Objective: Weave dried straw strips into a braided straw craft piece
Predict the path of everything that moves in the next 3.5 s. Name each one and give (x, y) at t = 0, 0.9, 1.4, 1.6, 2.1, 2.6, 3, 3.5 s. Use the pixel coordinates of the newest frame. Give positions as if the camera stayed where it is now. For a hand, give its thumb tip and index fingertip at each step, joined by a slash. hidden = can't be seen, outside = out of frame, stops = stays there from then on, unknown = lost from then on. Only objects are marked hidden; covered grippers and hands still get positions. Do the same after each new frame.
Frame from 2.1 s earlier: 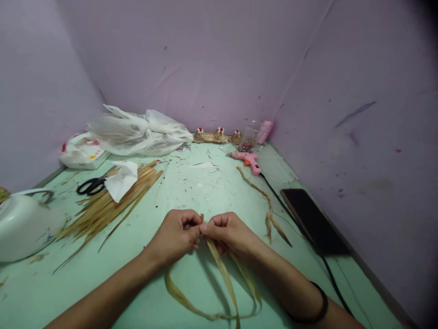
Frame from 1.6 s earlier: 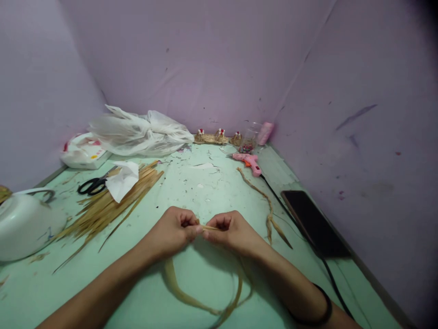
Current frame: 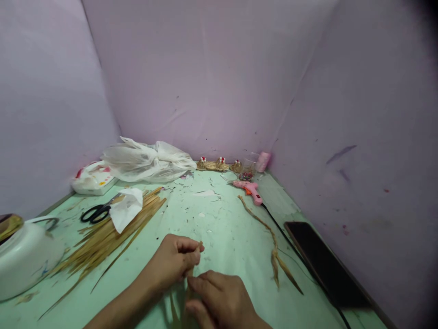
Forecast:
partly braided straw strips: (189, 277) (203, 252) (200, 256) (200, 273) (208, 262) (210, 252) (212, 257) (211, 263)
left hand: (207, 255)/(202, 260) (216, 257)/(219, 258) (208, 258)/(203, 251) (208, 259)/(203, 258) (204, 251)/(197, 258) (210, 260)/(209, 279) (208, 260)/(210, 273) (207, 260)/(205, 273)
right hand: (196, 296)/(188, 289) (200, 255)/(206, 250) (204, 249)/(207, 254) (203, 252)/(209, 257) (204, 255)/(208, 257) (209, 252)/(211, 254) (209, 247)/(206, 247) (206, 259)/(205, 249)

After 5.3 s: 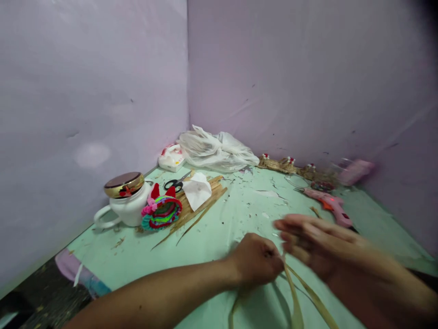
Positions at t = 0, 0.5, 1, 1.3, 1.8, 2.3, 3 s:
partly braided straw strips: (287, 271) (281, 263) (280, 269) (284, 273) (286, 278) (286, 277) (283, 262)
colorful pipe-cleaner lion head: (162, 210) (151, 209) (248, 196) (286, 211) (262, 184) stops
left hand: (284, 264)/(285, 272) (277, 264)/(282, 271) (282, 264)/(281, 268) (280, 266)/(274, 273) (280, 269)/(274, 278) (280, 267)/(274, 278) (283, 250)/(274, 261)
right hand: (302, 230)/(285, 226) (162, 197)/(159, 199) (276, 205)/(269, 193) (312, 215)/(295, 198) (269, 177)/(258, 174) (283, 169)/(279, 166) (280, 259)/(283, 255)

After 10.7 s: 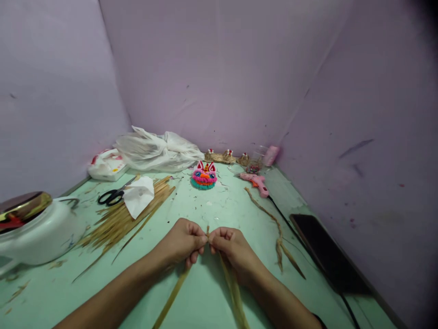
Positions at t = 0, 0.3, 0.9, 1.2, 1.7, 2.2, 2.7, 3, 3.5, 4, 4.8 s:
partly braided straw strips: (208, 240) (205, 243) (204, 246) (204, 244) (209, 243) (212, 242) (215, 234) (208, 237) stops
left hand: (208, 241)/(204, 251) (206, 243)/(199, 252) (203, 239)/(201, 244) (206, 238)/(202, 243) (216, 235)/(208, 244) (211, 237)/(206, 250) (216, 252)/(215, 260) (214, 237)/(209, 247) (206, 241)/(201, 249) (206, 242)/(202, 247) (204, 239)/(203, 244)
right hand: (209, 240)/(211, 247) (206, 242)/(206, 246) (206, 252)/(203, 265) (205, 259)/(198, 269) (212, 233)/(213, 242) (216, 233)/(215, 240) (216, 227)/(217, 236) (208, 234)/(208, 243) (207, 234)/(205, 245) (209, 238)/(208, 248) (210, 242)/(208, 251)

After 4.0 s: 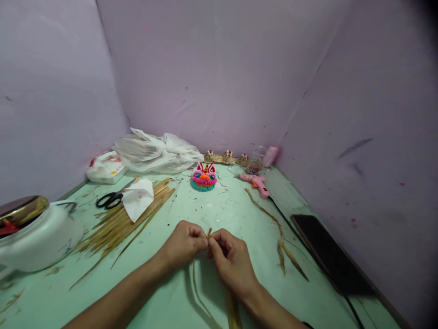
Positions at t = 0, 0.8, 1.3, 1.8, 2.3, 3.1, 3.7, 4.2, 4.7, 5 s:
partly braided straw strips: (209, 243) (208, 242) (204, 243) (220, 254) (211, 245) (208, 250) (212, 242) stops
left hand: (208, 244)/(204, 250) (205, 242)/(204, 246) (205, 237)/(200, 241) (216, 247)/(213, 260) (218, 235)/(212, 242) (211, 246)/(211, 251) (211, 242)/(208, 252) (211, 236)/(213, 236) (211, 244)/(210, 252) (213, 244)/(212, 256)
right hand: (211, 240)/(210, 250) (212, 244)/(210, 254) (211, 261)/(199, 254) (218, 236)/(223, 244) (217, 234)/(216, 240) (213, 244)/(212, 251) (216, 238)/(216, 242) (215, 235)/(219, 244) (212, 241)/(214, 246) (213, 240)/(214, 247)

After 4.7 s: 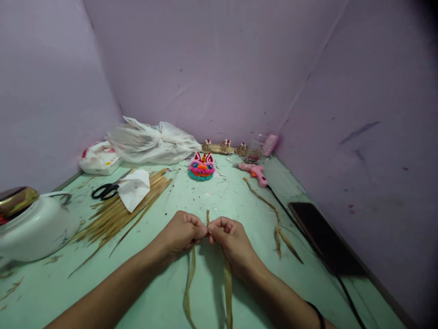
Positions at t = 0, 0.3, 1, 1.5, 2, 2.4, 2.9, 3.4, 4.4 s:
partly braided straw strips: (208, 229) (209, 230) (206, 229) (200, 230) (205, 244) (206, 244) (206, 247) stops
colorful pipe-cleaner lion head: (201, 166) (201, 166) (201, 166) (201, 166) (201, 168) (198, 166) (200, 181) (220, 190) (230, 170)
left hand: (207, 232)/(207, 239) (210, 232)/(209, 243) (205, 230)/(198, 231) (196, 226)/(195, 234) (198, 237)/(196, 248) (198, 237)/(200, 248) (197, 235)/(200, 246) (199, 235)/(200, 248) (200, 234)/(197, 248)
right hand: (209, 229)/(211, 234) (210, 228)/(211, 235) (210, 246)/(205, 252) (223, 214)/(221, 218) (208, 155)/(208, 159) (203, 161)/(207, 161) (213, 196)/(210, 178) (236, 177)/(231, 174) (251, 186)/(245, 166)

